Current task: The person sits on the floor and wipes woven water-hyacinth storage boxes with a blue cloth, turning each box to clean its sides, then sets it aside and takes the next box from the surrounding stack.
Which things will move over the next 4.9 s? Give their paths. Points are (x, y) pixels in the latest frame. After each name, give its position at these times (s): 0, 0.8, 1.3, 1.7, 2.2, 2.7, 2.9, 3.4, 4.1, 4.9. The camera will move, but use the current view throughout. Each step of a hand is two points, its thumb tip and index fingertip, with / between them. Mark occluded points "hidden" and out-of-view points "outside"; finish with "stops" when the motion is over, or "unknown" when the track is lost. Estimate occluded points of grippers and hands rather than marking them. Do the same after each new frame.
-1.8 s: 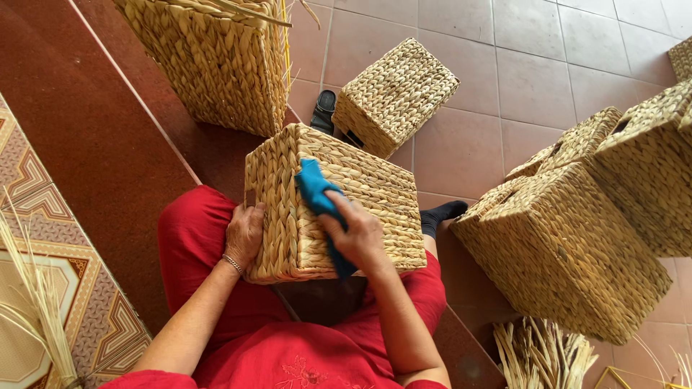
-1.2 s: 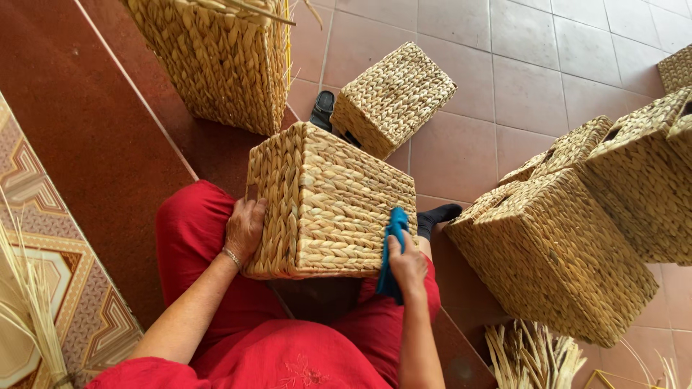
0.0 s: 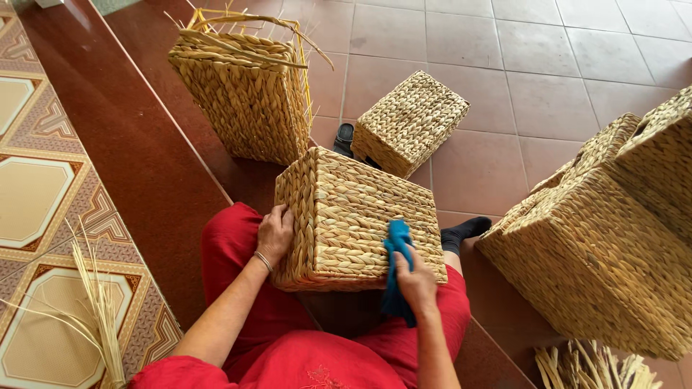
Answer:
woven water-hyacinth box with handle slots: (355, 221) (364, 211) (350, 228) (375, 225) (374, 230) (385, 237) (382, 229) (386, 231) (389, 231) (391, 235)
blue cloth: (397, 265) (448, 274) (439, 272) (468, 278) (463, 287) (469, 241) (412, 205) (413, 204) (376, 211) (345, 229)
left hand: (290, 207)/(287, 197) (344, 203)/(310, 174) (277, 206)/(271, 205) (275, 224)/(283, 196) (287, 215)/(294, 199) (322, 255)/(308, 236) (312, 229)/(293, 211) (236, 28)/(204, 9) (327, 199)/(316, 174) (316, 213)/(309, 228)
right hand: (396, 254)/(405, 244) (451, 249)/(458, 248) (439, 248)/(433, 247) (474, 261)/(475, 251) (476, 266)/(477, 255) (471, 236)/(485, 223) (403, 226)/(421, 203) (398, 222)/(415, 204) (381, 230)/(381, 213) (357, 246)/(353, 228)

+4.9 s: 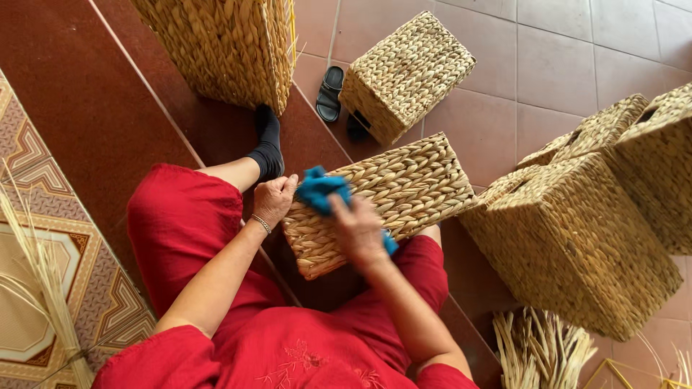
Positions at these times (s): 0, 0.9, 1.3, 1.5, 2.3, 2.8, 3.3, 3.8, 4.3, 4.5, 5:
blue cloth: (328, 197) (329, 194) (437, 164) (403, 175) (441, 163) (389, 174) (365, 187) (434, 164) (307, 222) (322, 219) (427, 182)
left hand: (296, 174)/(287, 189) (244, 15)/(234, 2) (305, 117)/(302, 117) (317, 173)/(312, 181) (321, 170)/(312, 181) (321, 172)/(312, 182) (302, 154)/(309, 167) (317, 167)/(313, 172) (290, 162)/(300, 170) (287, 171)/(295, 178) (291, 182)/(296, 185)
right hand: (339, 216)/(337, 196) (324, 220)/(329, 193) (418, 170)/(437, 152) (386, 192)/(407, 172) (419, 170)/(441, 157) (386, 192)/(397, 176) (355, 209)/(368, 192) (421, 172)/(436, 159) (304, 244)/(315, 226) (326, 237)/(331, 223) (409, 196)/(431, 185)

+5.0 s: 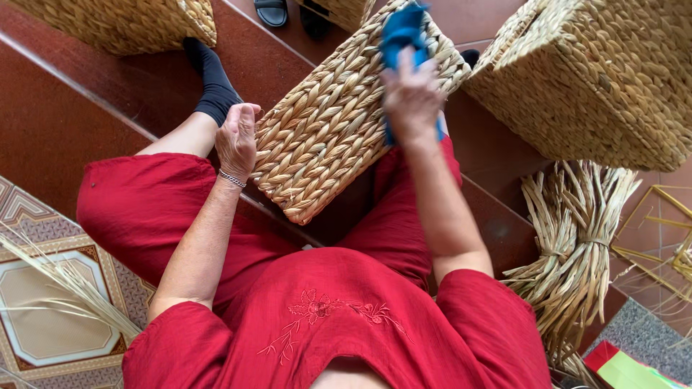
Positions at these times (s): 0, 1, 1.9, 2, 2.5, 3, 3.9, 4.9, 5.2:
woven water-hyacinth box with handle slots: (351, 113) (353, 107) (352, 90) (353, 90) (353, 88) (361, 96) (324, 136) (323, 129) (335, 76)
blue cloth: (404, 45) (344, 73) (422, 20) (360, 57) (361, 63) (428, 118) (455, 92) (326, 12) (325, 133)
left hand: (244, 108)/(255, 109) (243, 92)/(257, 95) (262, 71)/(266, 81) (259, 71)/(262, 81) (257, 92)/(265, 108) (277, 88)/(288, 120) (280, 104)/(299, 94) (273, 86)/(294, 86) (279, 41)/(312, 52)
right hand: (388, 72)/(410, 47) (334, 105)/(344, 76) (403, 39)/(421, 22) (351, 89)/(359, 63) (361, 86)/(369, 56) (434, 104)/(442, 90) (451, 81)/(473, 50) (324, 42)/outside (332, 167)/(332, 121)

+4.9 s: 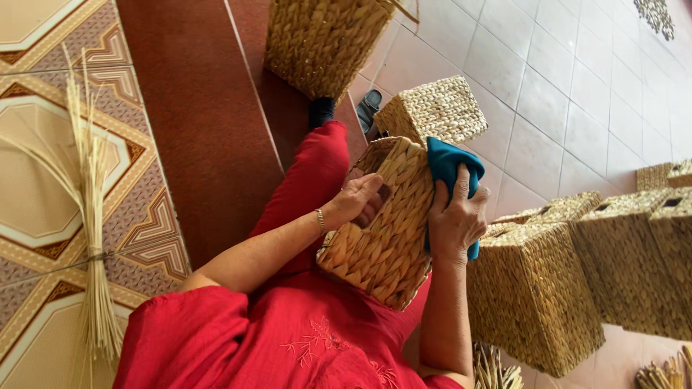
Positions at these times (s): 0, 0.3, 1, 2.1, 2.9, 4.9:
woven water-hyacinth box with handle slots: (387, 221) (413, 200) (391, 232) (377, 205) (380, 236) (396, 209)
blue cloth: (453, 175) (403, 224) (444, 188) (402, 221) (453, 170) (444, 216)
left hand: (382, 179)/(388, 188) (402, 164)/(408, 181) (366, 188)/(371, 206) (357, 168)/(364, 181) (360, 181)/(370, 202) (376, 170)/(382, 169)
right hand: (440, 184)/(464, 167) (389, 246)/(413, 221) (424, 202)/(454, 187) (379, 242)/(409, 223) (434, 180)/(458, 165) (444, 164)/(453, 170)

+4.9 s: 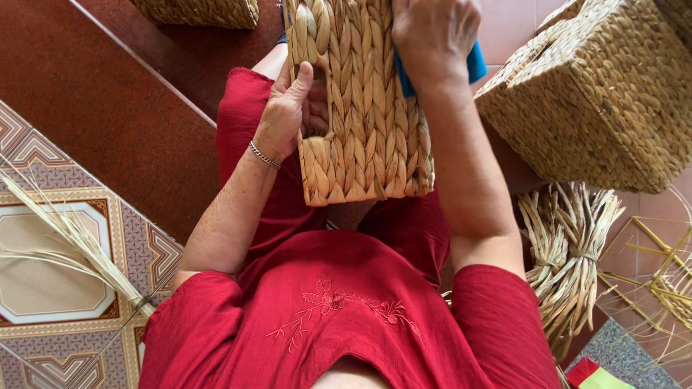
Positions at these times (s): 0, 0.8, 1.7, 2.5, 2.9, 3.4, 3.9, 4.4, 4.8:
woven water-hyacinth box with handle slots: (362, 97) (372, 88) (377, 79) (378, 72) (361, 85) (362, 82) (365, 67) (362, 73) (357, 81)
blue cloth: (432, 65) (373, 22) (340, 29) (348, 133) outside outside outside outside (394, 7)
left hand: (306, 65)/(320, 55) (303, 48)/(352, 59) (309, 28)/(357, 35) (303, 36)/(346, 36) (298, 41)/(344, 42) (336, 21)/outside (564, 202)/(625, 138) (581, 192)/(667, 130) (596, 218)/outside
right hand: outside (375, 56)/(384, 11) (344, 55)/(344, 6) (358, 173)/(353, 137) outside (396, 31)/outside (392, 28)/outside (391, 26)/outside (392, 37)/outside

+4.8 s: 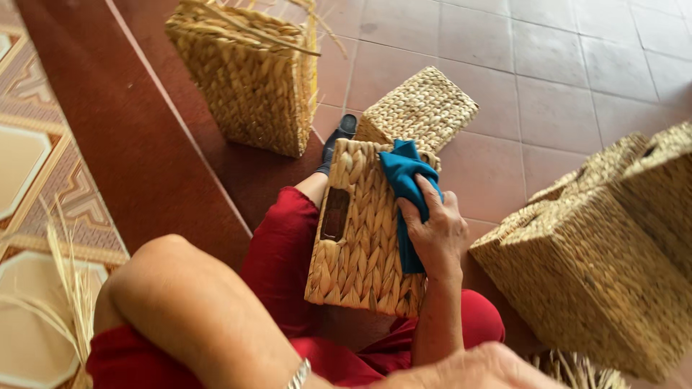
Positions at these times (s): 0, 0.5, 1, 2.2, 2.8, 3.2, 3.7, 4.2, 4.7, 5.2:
woven water-hyacinth box with handle slots: (371, 227) (371, 229) (376, 224) (384, 202) (390, 205) (385, 209) (389, 199) (387, 197) (382, 205) (388, 199)
blue cloth: (407, 184) (409, 183) (404, 155) (396, 202) (384, 170) (397, 146) (366, 252) (369, 211) (400, 138) (370, 256)
left hand: outside/(596, 361) (564, 382)/(617, 338) (436, 241)/(457, 204) (326, 227)/(342, 239) (336, 232)/(343, 248) (332, 239)/(346, 253) (335, 225)/(354, 231) (336, 223)/(355, 227) (331, 237)/(348, 241) (337, 224)/(345, 243)
right hand: (402, 202)/(421, 178) (402, 202)/(422, 177) (406, 199)/(426, 174) (384, 234)/(401, 204) (380, 188)/(391, 161) (386, 168)/(404, 145) (358, 287)/(369, 252) (367, 241)/(380, 211) (388, 147)/(409, 125) (367, 291)/(374, 255)

